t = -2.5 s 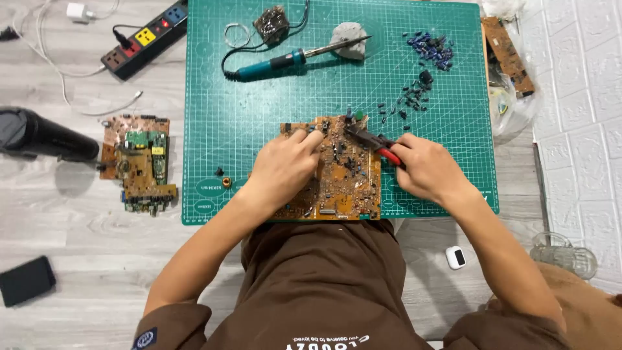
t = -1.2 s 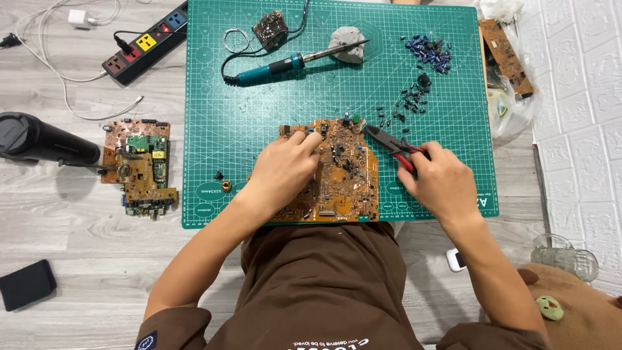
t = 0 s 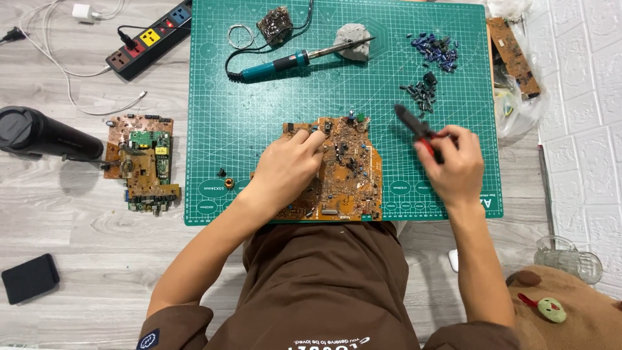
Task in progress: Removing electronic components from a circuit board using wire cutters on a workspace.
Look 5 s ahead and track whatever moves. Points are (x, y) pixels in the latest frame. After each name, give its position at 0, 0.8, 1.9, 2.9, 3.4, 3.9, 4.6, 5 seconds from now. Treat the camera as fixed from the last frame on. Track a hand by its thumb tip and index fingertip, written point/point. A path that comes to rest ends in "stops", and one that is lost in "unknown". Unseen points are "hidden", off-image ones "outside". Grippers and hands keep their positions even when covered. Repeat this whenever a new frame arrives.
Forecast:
red-handled wire cutters: (424, 133) (418, 156) (381, 167) (394, 161) (384, 152) (403, 147) (395, 153) (381, 155)
left hand: (316, 152)/(313, 156) (277, 163)/(282, 167) (311, 167)/(307, 175) stops
right hand: (420, 141)/(434, 147) (412, 163)/(427, 168) (399, 182)/(407, 193) (416, 169)/(411, 161) (405, 151)/(404, 152) (416, 168)/(419, 175) (413, 163)/(409, 155) (401, 160)/(397, 158)

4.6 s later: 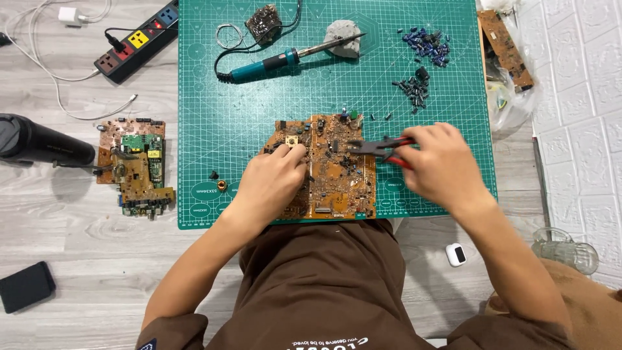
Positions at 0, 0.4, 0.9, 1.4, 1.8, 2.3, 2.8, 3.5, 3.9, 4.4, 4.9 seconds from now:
red-handled wire cutters: (387, 149) (373, 151) (366, 164) (420, 128) (375, 153) (365, 153) (384, 151) (393, 157) (383, 162) (408, 150) (437, 139)
large orange-brown circuit board: (317, 168) (317, 168) (316, 168) (316, 167) (317, 167) (316, 167) (310, 162) (330, 168) stops
left hand: (297, 161)/(294, 168) (298, 162)/(297, 168) (297, 160)/(293, 169) (298, 160)/(294, 170) (298, 161)/(294, 171) (299, 159)/(295, 170) (289, 154)/(287, 164) (295, 180)/(300, 187) (307, 167)/(308, 175) (306, 169)/(304, 176) (307, 147)/(306, 157)
right hand: (404, 158)/(400, 150) (392, 155)/(389, 153) (381, 170)/(385, 179) (433, 147)/(432, 136) (389, 166)/(385, 158) (383, 157)/(383, 159) (398, 165)/(397, 162) (413, 167)/(407, 158) (403, 163)/(404, 165) (421, 168)/(419, 171) (445, 157)/(447, 150)

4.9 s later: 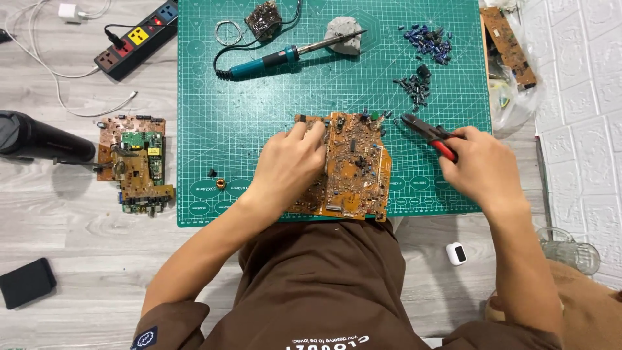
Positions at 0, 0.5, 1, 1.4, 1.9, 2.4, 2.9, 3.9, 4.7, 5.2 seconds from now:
red-handled wire cutters: (437, 137) (423, 159) (402, 181) (405, 177) (402, 141) (442, 128) (408, 163) (374, 165) (399, 148) (370, 158)
large orange-brown circuit board: (331, 166) (315, 166) (308, 161) stops
left hand: (306, 145)/(305, 155) (287, 143)/(295, 142) (288, 149)/(302, 149) (292, 152)/(306, 152) (293, 156)/(305, 155) (292, 157)/(307, 158) (297, 156)/(300, 160) (299, 164)/(299, 166) stops
right hand: (446, 155)/(448, 149) (433, 172)/(446, 175) (416, 145)/(424, 153) (407, 184)/(401, 177) (400, 152)/(408, 138) (443, 137)/(439, 136) (401, 173)/(419, 179) (397, 168)/(393, 164) (415, 158)/(410, 148) (392, 156)/(389, 155)

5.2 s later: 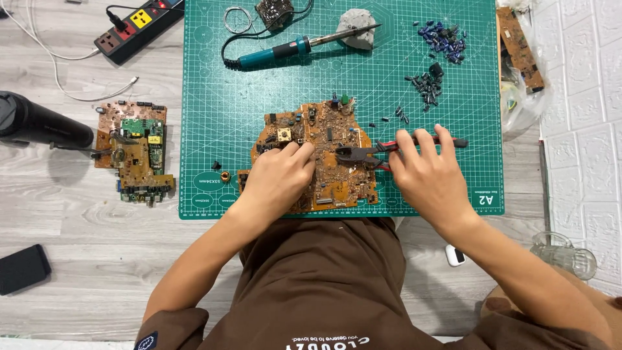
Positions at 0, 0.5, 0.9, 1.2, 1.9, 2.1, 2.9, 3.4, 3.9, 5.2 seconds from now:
red-handled wire cutters: (378, 156) (377, 158) (396, 147) (426, 133) (383, 160) (374, 168) (382, 166) (386, 159) (383, 153) (382, 145)
right hand: (401, 154)/(398, 153) (404, 153)/(405, 161) (414, 163)/(409, 173) (446, 148)/(437, 137) (410, 171)/(407, 171) (395, 189)/(401, 187) (402, 182)/(405, 193) (408, 166)/(406, 162) (407, 149)/(410, 152) (404, 130)/(400, 124)

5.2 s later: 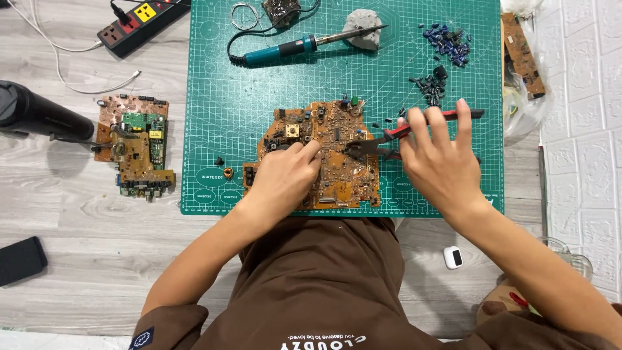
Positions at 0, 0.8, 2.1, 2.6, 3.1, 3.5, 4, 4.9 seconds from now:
red-handled wire cutters: (388, 145) (388, 148) (385, 136) (374, 151) (430, 143) (441, 141) (423, 204) (403, 148)
left hand: (314, 158)/(312, 162) (312, 158)/(312, 163) (312, 161)/(312, 166) (312, 158)/(313, 161) (305, 163)/(307, 165) (307, 163)/(310, 160) (302, 161)/(308, 153) (308, 153)/(314, 157)
right hand: (410, 131)/(407, 125) (424, 155)/(420, 148) (414, 115)/(411, 111) (402, 154)/(398, 154) (453, 164)/(450, 160) (457, 167)/(452, 145) (433, 212)/(438, 205) (404, 158)/(413, 143)

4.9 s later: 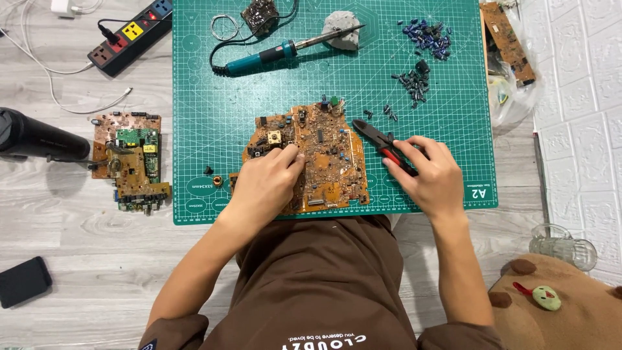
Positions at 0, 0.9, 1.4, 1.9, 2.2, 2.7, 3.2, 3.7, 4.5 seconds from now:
red-handled wire cutters: (387, 147) (408, 107) (420, 137) (404, 178) (400, 201) (406, 170) (370, 167) (356, 166) (364, 173)
large orange-brown circuit board: (305, 158) (305, 159) (305, 158) (307, 148) (308, 145) (305, 152) (304, 150) (312, 148) (317, 145)
left hand: (292, 158)/(298, 162) (291, 159)/(299, 162) (289, 184)/(303, 186) (315, 186)/(324, 183) (264, 148)/(273, 149) (255, 196)/(266, 191) (277, 185)/(285, 185) (284, 182)/(288, 183) (288, 179)/(289, 181)
right hand: (390, 157)/(396, 141) (408, 121)/(419, 107) (415, 147)/(424, 148) (401, 192)/(411, 192) (409, 213)/(413, 209) (419, 186)/(424, 176) (393, 182)/(388, 171) (380, 173)/(381, 175) (388, 194)/(381, 201)

